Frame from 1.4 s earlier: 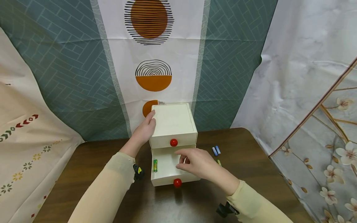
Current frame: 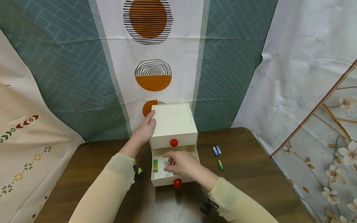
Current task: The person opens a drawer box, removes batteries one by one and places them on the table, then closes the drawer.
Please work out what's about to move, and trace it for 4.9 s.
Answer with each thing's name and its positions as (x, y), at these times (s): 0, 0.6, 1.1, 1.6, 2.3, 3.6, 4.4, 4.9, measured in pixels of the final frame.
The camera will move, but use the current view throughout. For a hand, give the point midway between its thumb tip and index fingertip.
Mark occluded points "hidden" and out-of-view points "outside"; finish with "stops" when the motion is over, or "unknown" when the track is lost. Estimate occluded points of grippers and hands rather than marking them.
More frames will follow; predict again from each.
right hand: (163, 164) (159, 165) (157, 167) (155, 167) (153, 167) (154, 167) (156, 168) (158, 168)

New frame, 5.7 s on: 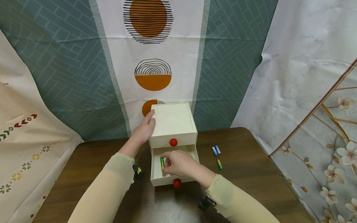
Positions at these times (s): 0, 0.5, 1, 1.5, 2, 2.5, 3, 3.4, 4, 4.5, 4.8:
green and yellow battery: (162, 163) (166, 162) (170, 161) (177, 160) (184, 160) (192, 158) (201, 156) (208, 155) (217, 154) (223, 155) (224, 157)
right hand: (161, 166) (165, 164) (169, 164) (175, 163) (182, 162) (191, 159) (200, 158) (207, 156) (214, 156) (221, 156) (223, 159)

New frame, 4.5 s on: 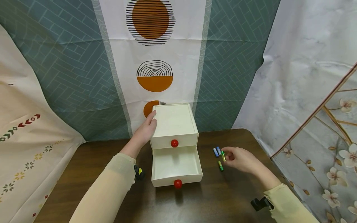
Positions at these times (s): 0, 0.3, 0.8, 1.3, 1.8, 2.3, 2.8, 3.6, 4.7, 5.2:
green and yellow battery: (224, 157) (225, 158) (227, 161) (227, 163) (226, 164) stops
right hand: (222, 158) (224, 160) (226, 162) (226, 165) (226, 166) (225, 164) (224, 165) (223, 165) (221, 161) (217, 160)

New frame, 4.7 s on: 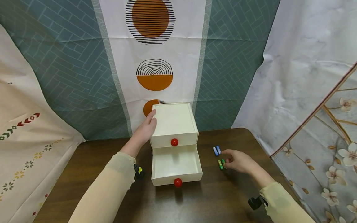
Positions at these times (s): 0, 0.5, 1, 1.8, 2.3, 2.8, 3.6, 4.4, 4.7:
right hand: (221, 160) (217, 159) (211, 160) (204, 162) (202, 165) (198, 168) (191, 177) (184, 183) (182, 184)

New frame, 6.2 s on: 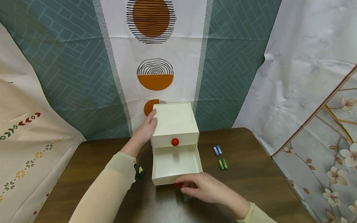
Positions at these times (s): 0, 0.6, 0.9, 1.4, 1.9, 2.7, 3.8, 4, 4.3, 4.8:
white drawer with red knob: (177, 168) (177, 169) (177, 168) (177, 167) (177, 165) (176, 159) (175, 155) (175, 154) stops
right hand: (177, 189) (175, 188) (175, 187) (174, 185) (174, 179) (173, 170) (172, 158) (171, 157) stops

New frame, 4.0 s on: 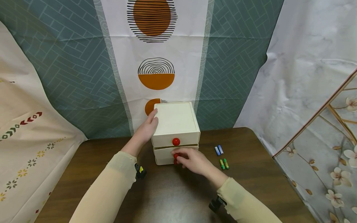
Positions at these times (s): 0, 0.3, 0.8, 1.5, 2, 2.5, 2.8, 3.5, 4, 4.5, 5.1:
right hand: (172, 157) (172, 155) (172, 154) (172, 154) (172, 155) (171, 158) (171, 161) (173, 165) stops

